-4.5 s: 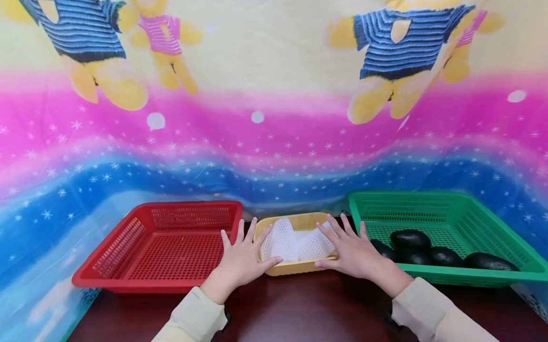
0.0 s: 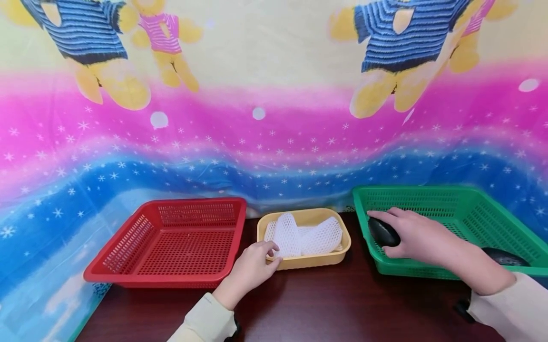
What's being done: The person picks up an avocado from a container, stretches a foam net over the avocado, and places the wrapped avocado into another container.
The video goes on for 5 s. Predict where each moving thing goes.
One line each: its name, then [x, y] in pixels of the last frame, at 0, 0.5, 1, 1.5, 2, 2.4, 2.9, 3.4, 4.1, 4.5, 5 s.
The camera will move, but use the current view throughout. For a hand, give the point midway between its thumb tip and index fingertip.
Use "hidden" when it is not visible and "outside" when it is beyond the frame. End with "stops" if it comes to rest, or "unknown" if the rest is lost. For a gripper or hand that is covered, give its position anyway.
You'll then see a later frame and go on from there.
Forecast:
dark green avocado: [384, 233] [365, 254] [347, 270] [335, 288] [330, 294] [329, 294] [330, 295] [331, 296] [333, 297] [335, 295] [332, 300]
white foam net: [288, 234] [288, 234] [288, 234] [290, 232] [289, 233] [289, 233] [287, 232] [287, 226] [286, 228] [284, 235] [281, 247]
left hand: [282, 258] [282, 249] [284, 240] [290, 235] [292, 235] [290, 235] [287, 231] [287, 222] [284, 224] [282, 231] [278, 243]
right hand: [379, 234] [359, 253] [342, 273] [330, 292] [325, 299] [325, 297] [325, 296] [326, 296] [330, 297] [334, 295] [338, 287]

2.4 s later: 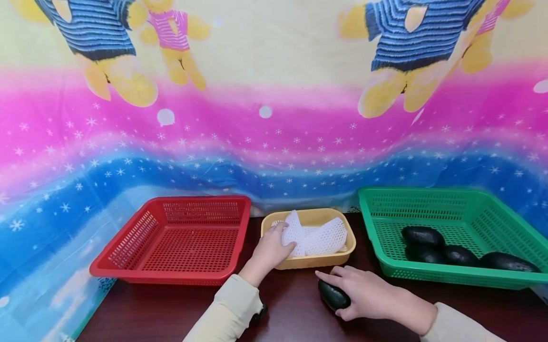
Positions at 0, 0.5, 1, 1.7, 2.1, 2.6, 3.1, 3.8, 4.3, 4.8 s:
white foam net: [294, 233] [291, 232] [291, 226] [291, 227] [288, 234] [285, 247] [281, 265] [291, 280] [293, 284] [294, 288]
left hand: [294, 235] [291, 231] [291, 222] [289, 223] [286, 230] [282, 243] [278, 260] [284, 275] [290, 279] [300, 279]
right hand: [329, 298] [329, 297] [330, 297] [334, 298] [338, 296] [342, 289] [338, 275] [320, 274] [318, 283] [316, 289]

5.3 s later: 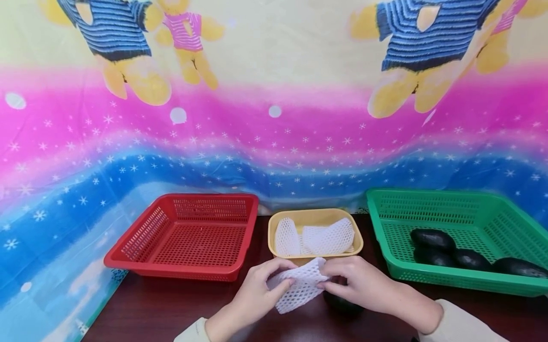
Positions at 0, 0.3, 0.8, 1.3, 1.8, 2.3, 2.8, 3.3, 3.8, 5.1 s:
white foam net: [301, 285] [301, 284] [302, 286] [301, 286] [301, 289] [301, 291] [297, 297] [303, 295] [300, 285] [282, 274]
left hand: [300, 276] [296, 275] [298, 286] [301, 287] [290, 279] [303, 289] [299, 280] [290, 277] [307, 284] [286, 282]
right hand: [323, 289] [324, 290] [325, 292] [323, 291] [326, 291] [316, 294] [317, 294] [333, 292] [322, 293] [346, 298]

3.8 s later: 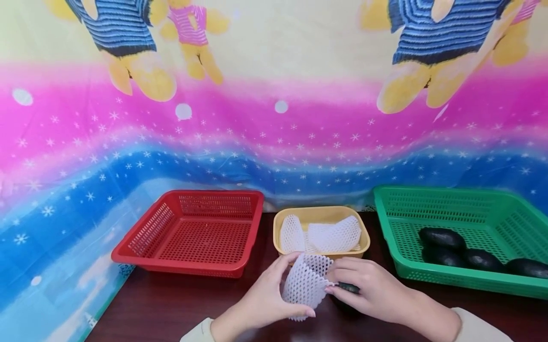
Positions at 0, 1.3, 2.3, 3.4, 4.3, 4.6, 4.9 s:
dark green avocado: [347, 295] [350, 293] [354, 283] [336, 281] [325, 280] [318, 281] [310, 280]
white foam net: [307, 283] [288, 272] [288, 269] [301, 281] [305, 280] stops
left hand: [313, 282] [291, 280] [291, 276] [298, 282] [309, 281] stops
right hand: [329, 292] [352, 296] [356, 285] [338, 283] [332, 283] [331, 281] [327, 283]

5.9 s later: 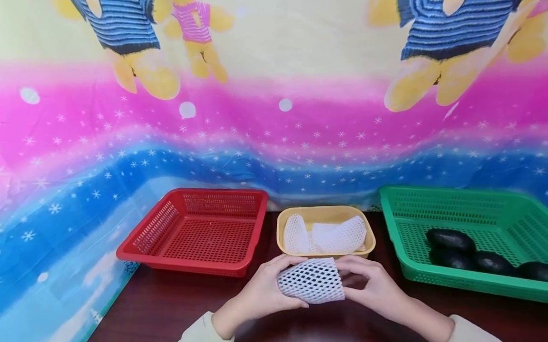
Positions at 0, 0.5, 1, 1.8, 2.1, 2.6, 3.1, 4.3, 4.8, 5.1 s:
dark green avocado: [306, 281] [305, 280] [303, 273] [257, 237] [219, 227] [189, 213] [179, 218] [177, 239] [173, 240] [170, 240]
white foam net: [311, 281] [310, 280] [309, 273] [261, 236] [223, 225] [192, 211] [182, 217] [181, 238] [174, 239] [172, 239]
left hand: [311, 283] [310, 280] [309, 272] [264, 237] [226, 228] [194, 214] [183, 221] [180, 241] [170, 234] [168, 239]
right hand: [334, 280] [327, 282] [324, 270] [370, 236] [396, 234] [423, 234] [447, 250] [456, 261] stops

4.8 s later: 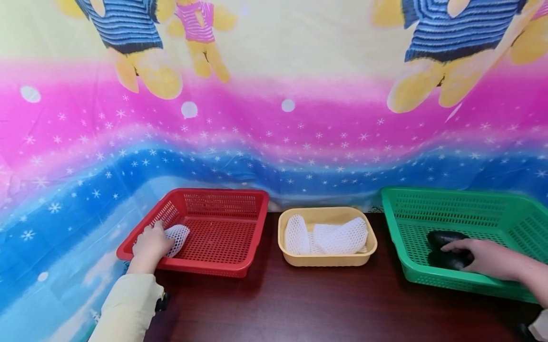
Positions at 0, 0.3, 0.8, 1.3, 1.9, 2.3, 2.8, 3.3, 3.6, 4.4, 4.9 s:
white foam net: [176, 239] [173, 239] [175, 241] [165, 245] stops
dark green avocado: [450, 259] [449, 260] [448, 259] [453, 257] [462, 250] [461, 246] [444, 258] [408, 275] [389, 289] [357, 296] [343, 302]
left hand: [170, 234] [168, 239] [177, 229] [189, 222] [210, 214] [222, 207] [247, 202] [288, 217] [302, 223] [307, 237] [305, 244]
right hand: [456, 263] [455, 262] [453, 259] [451, 258] [456, 245] [446, 242] [421, 249] [392, 261] [382, 270] [349, 290] [339, 300]

